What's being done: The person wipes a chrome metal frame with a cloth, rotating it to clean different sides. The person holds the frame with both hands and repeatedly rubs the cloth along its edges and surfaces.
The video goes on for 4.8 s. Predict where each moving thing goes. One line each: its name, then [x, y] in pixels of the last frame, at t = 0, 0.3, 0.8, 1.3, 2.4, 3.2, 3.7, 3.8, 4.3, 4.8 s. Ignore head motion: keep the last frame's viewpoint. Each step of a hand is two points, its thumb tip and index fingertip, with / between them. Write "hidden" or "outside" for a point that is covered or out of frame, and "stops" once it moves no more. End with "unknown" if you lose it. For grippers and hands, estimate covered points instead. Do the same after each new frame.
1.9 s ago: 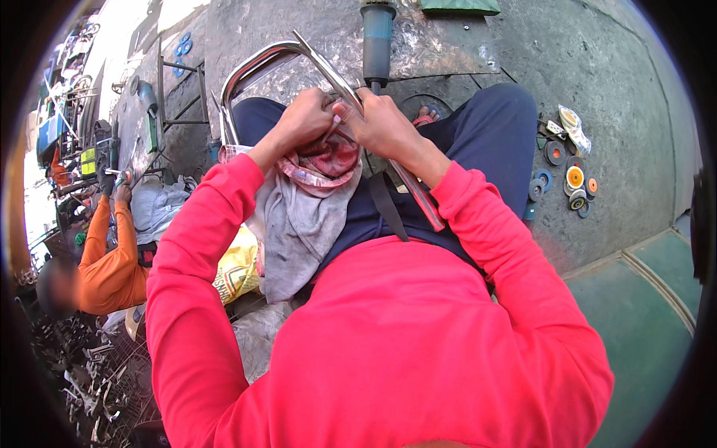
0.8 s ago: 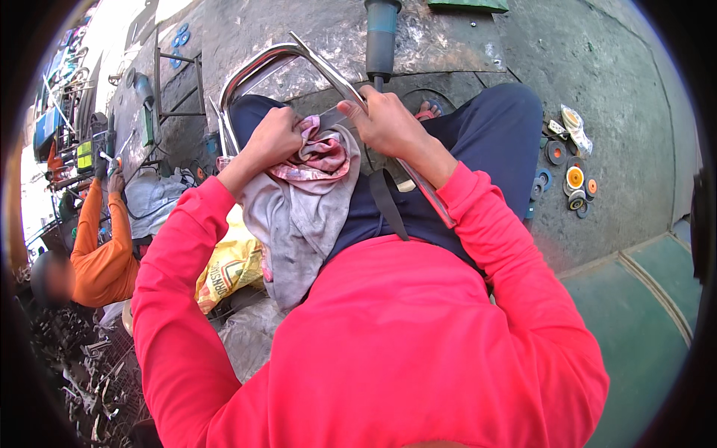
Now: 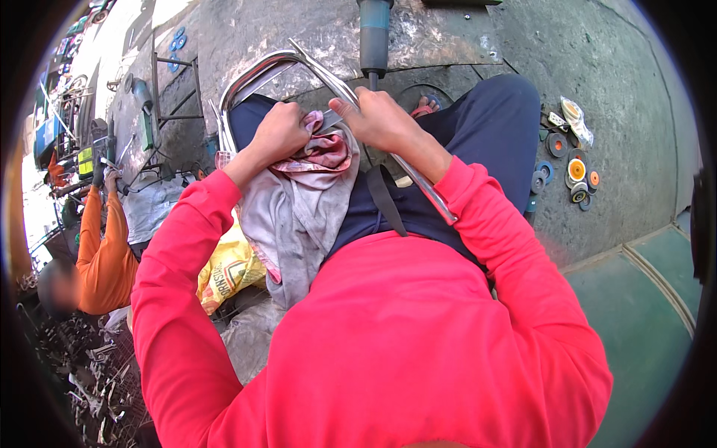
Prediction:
chrome U-shaped metal frame: [333, 86] [336, 85] [328, 77] [329, 78] [324, 77] [326, 72] [327, 69] [328, 69] [331, 71] [334, 70]
left hand: [307, 122]/[300, 122] [330, 114]/[320, 114] [304, 121]/[295, 124] [330, 110]/[323, 121] [323, 115]/[307, 125] [308, 119]/[294, 133] [325, 120]/[319, 120] [306, 131]/[303, 126] [348, 113]/[338, 111] [273, 143]/[282, 132]
right hand: [330, 105]/[361, 113] [331, 101]/[363, 120] [335, 84]/[356, 123] [328, 92]/[354, 128] [330, 90]/[358, 131] [332, 87]/[363, 128] [336, 81]/[360, 123] [336, 79]/[361, 121] [335, 85]/[364, 130] [332, 84]/[367, 117]

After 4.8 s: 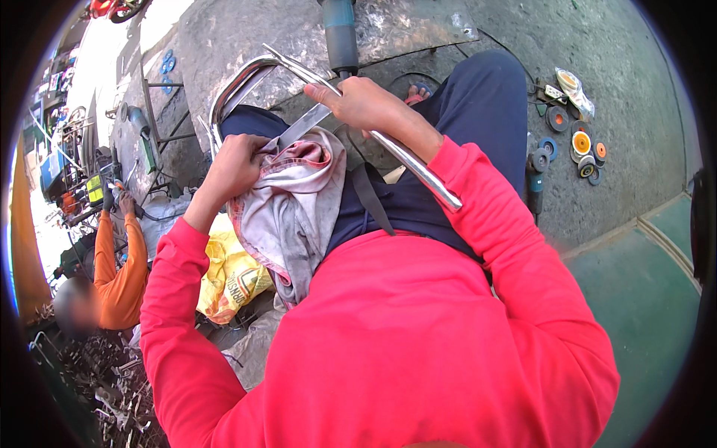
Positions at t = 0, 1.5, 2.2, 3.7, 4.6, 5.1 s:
grey and pink cloth: [291, 202] [312, 198] [308, 203] [322, 197] [320, 192] [320, 192]
left hand: [261, 155]/[269, 143] [270, 173]/[261, 179] [254, 173]/[252, 177] [309, 132]/[304, 119] [299, 130]/[294, 129] [287, 139]/[288, 136]
right hand: [304, 92]/[348, 117] [310, 103]/[343, 121] [319, 99]/[348, 118] [315, 83]/[348, 132] [314, 100]/[349, 129] [317, 102]/[351, 128]

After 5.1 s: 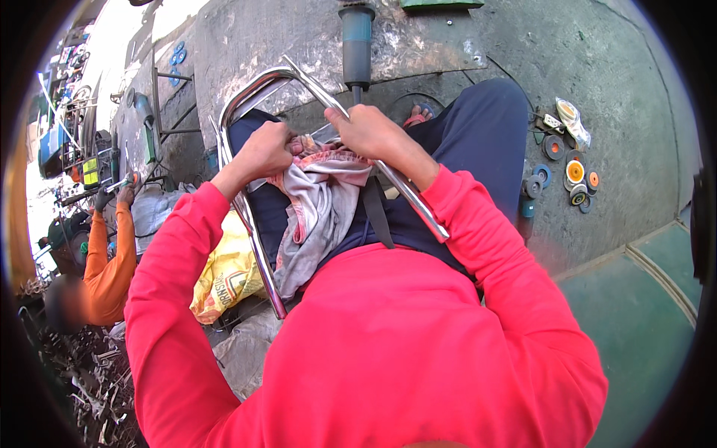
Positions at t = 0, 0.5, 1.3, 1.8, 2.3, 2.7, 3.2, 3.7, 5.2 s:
grey and pink cloth: [319, 202] [327, 195] [320, 197] [293, 170] [303, 183] [296, 173] [300, 171] [309, 179] [324, 172]
left hand: [292, 147]/[293, 143] [322, 135]/[316, 132] [281, 155]/[280, 153] [236, 104]/[233, 103] [293, 82]/[286, 84] [270, 108]/[252, 110] [261, 121]/[257, 125] [279, 133]/[274, 130] [308, 81]/[323, 89]

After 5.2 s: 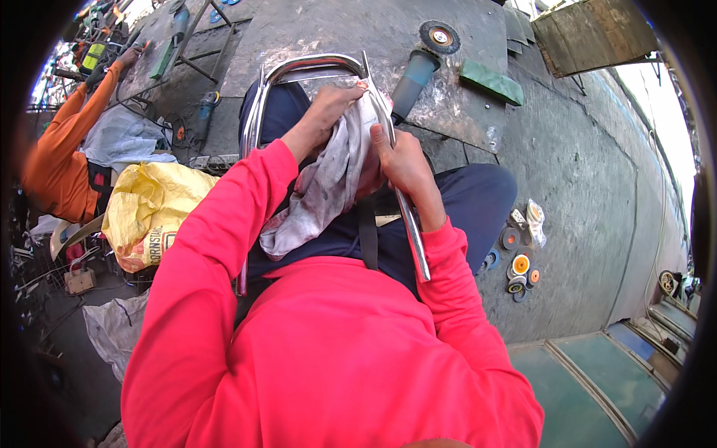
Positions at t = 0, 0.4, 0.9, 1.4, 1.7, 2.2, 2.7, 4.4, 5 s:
left hand: [363, 89]/[369, 103] [364, 95]/[364, 104] [356, 89]/[358, 96] [352, 95]/[356, 99] [353, 102]/[346, 104] [358, 84]/[363, 98] [362, 90]/[366, 103] [355, 93]/[362, 103] [368, 101]/[368, 112]
right hand: [370, 126]/[382, 155] [361, 130]/[378, 153] [358, 131]/[376, 153] [353, 131]/[376, 152] [361, 128]/[375, 154] [359, 131]/[373, 150] [357, 132]/[372, 148] [368, 133]/[368, 154] [377, 132]/[374, 161]

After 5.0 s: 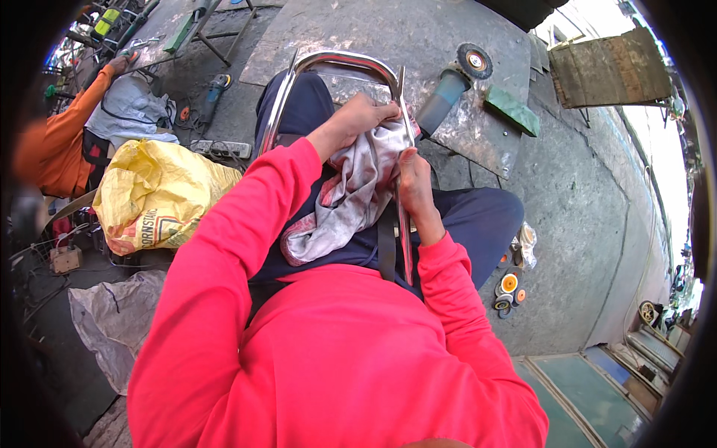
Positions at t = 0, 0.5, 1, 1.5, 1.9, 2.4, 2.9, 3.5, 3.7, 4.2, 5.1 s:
chrome U-shaped metal frame: [404, 118] [402, 115] [409, 116] [407, 111] [407, 108] [397, 110] [404, 116] [398, 117] [405, 118] [407, 122] [380, 96]
grey and pink cloth: [353, 188] [349, 185] [352, 178] [350, 177] [355, 168] [341, 191] [321, 136] [212, 117] [266, 116] [238, 256] [259, 120]
left hand: [400, 113]/[396, 123] [395, 111]/[396, 116] [399, 96]/[396, 109] [398, 105]/[398, 110] [396, 84]/[401, 88] [390, 131]/[380, 127] [266, 51]/[275, 69] [183, 81]/[219, 71] [280, 81]/[274, 75] [245, 256]/[240, 242] [203, 85]/[248, 61]
right hand: [409, 147]/[396, 173] [407, 146]/[398, 170] [407, 142]/[399, 161] [408, 139]/[397, 158] [406, 140]/[398, 158] [397, 138]/[390, 158] [398, 138]/[401, 163] [389, 140]/[390, 157] [395, 141]/[398, 158] [398, 143]/[399, 159] [377, 127]/[370, 143]

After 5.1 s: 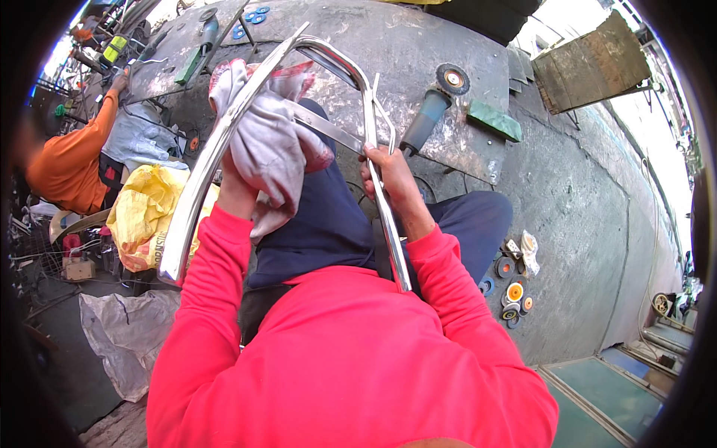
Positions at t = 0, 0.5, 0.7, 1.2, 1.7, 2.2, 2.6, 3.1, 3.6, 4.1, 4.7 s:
chrome U-shaped metal frame: [369, 118] [377, 51] [391, 50] [350, 61] outside [410, 38] [448, 61] [439, 86] [428, 79] [435, 80] [506, 110]
grey and pink cloth: [269, 140] [344, 150] [360, 133] [339, 158] [306, 87] [330, 85] [354, 99] [310, 119] [318, 150] [335, 15] [437, 21]
left hand: [222, 109]/[259, 91] [353, 91]/[364, 95] [390, 64]/[398, 79] [342, 96]/[349, 106] [339, 35]/[335, 35] [367, 97]/[358, 77] [367, 120]/[350, 83] [301, 95]/[303, 75] [310, 115]/[311, 100] outside [490, 40]/[542, 25]
right hand: [368, 145]/[364, 159] [370, 155]/[363, 165] [361, 166]/[364, 186] [353, 182]/[347, 198] [532, 114]/[507, 116] [497, 21]/[477, 21] [555, 64]/[529, 58] [566, 61]/[540, 73] [613, 74]/[526, 40] [609, 72]/[511, 47] [606, 55]/outside

